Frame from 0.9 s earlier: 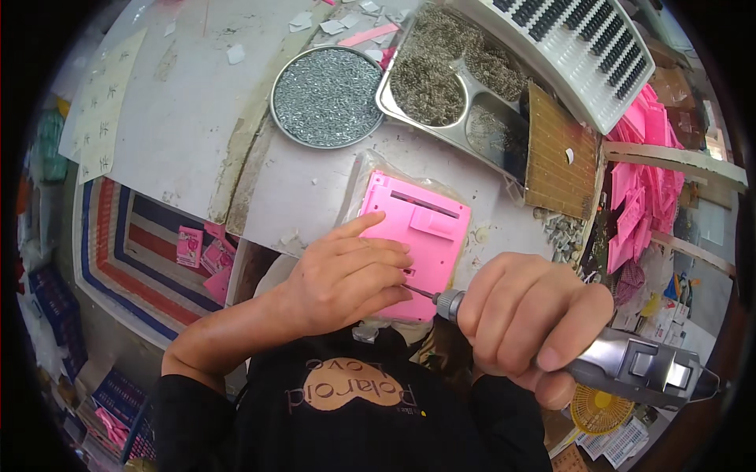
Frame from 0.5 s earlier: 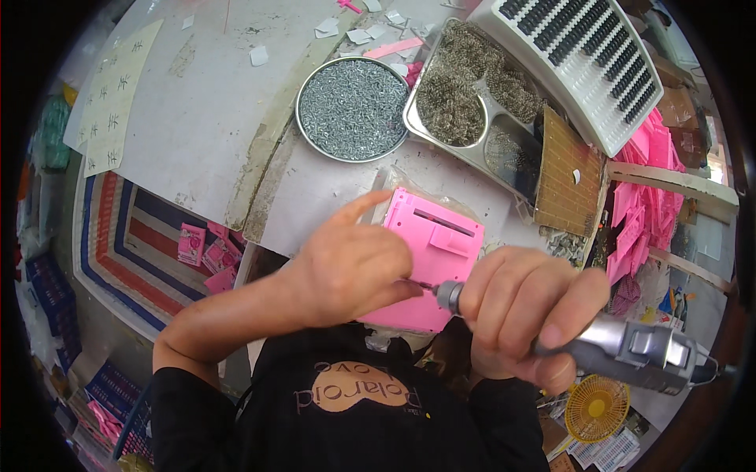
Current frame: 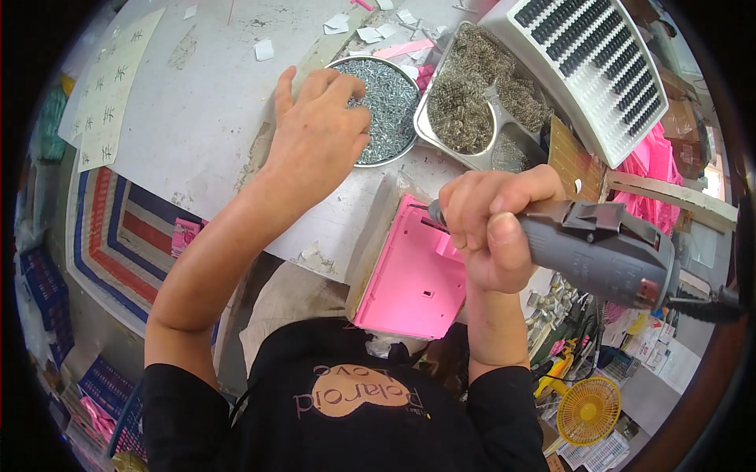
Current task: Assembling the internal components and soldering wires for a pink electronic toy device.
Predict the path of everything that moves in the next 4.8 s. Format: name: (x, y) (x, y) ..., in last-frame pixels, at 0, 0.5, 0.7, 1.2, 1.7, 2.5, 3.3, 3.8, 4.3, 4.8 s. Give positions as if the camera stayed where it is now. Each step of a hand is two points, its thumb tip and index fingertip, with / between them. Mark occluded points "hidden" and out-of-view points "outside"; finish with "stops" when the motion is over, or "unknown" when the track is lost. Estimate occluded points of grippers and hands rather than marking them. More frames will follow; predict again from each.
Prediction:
gray electric screwdriver: (573, 248) (573, 293) (554, 307) (556, 274) (588, 387) (490, 400) (550, 435) (494, 437) (443, 439) (492, 444)
left hand: (359, 133)/(355, 129) (379, 110)/(366, 108) (378, 112)/(360, 110) (373, 238)/(378, 230) (391, 272)/(397, 266) (368, 134)/(369, 123) (373, 322)/(374, 315) (362, 318)/(399, 297) (365, 306)/(402, 294) (364, 334)/(376, 323)
right hand: (495, 217)/(498, 199) (482, 259)/(500, 251) (441, 262)/(468, 246) (440, 254)/(459, 228) (527, 417)/(536, 344) (373, 362)/(400, 353) (486, 460)/(497, 418) (408, 431)/(424, 404) (371, 422)/(387, 406) (424, 449)/(436, 424)

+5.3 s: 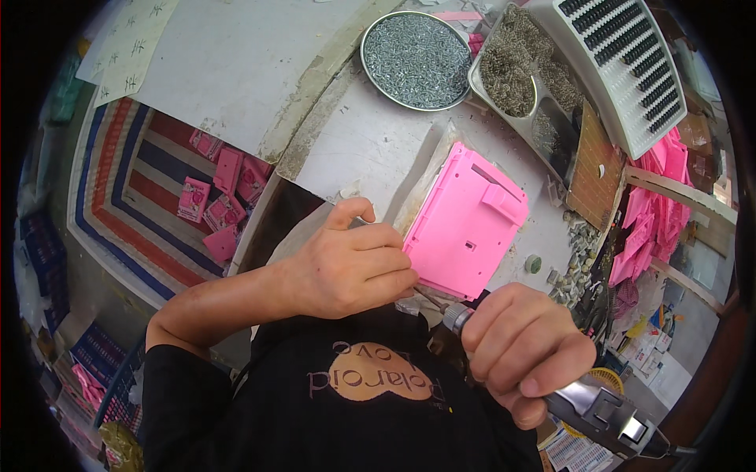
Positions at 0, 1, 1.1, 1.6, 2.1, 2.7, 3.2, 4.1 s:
gray electric screwdriver: (573, 395) (496, 400) (580, 360) (612, 251) (588, 181) (617, 302) (592, 343) (645, 334)
pink plastic toy device: (465, 223) (465, 223) (465, 223) (465, 223) (465, 223) (465, 223) (465, 223) (219, 231)
left hand: (399, 291)/(412, 276) (373, 269)/(435, 247) (371, 264)/(431, 245) (375, 264)/(425, 250) (375, 262)/(429, 241) (438, 269)/(473, 247) (438, 266)/(471, 246) (202, 220)/(192, 222)
right hand: (504, 419)/(524, 386) (419, 372)/(444, 352) (499, 379)/(518, 349) (503, 200)/(522, 191) (470, 162)/(491, 152) (589, 272)/(596, 256) (555, 313)/(561, 304) (636, 332)/(632, 299)

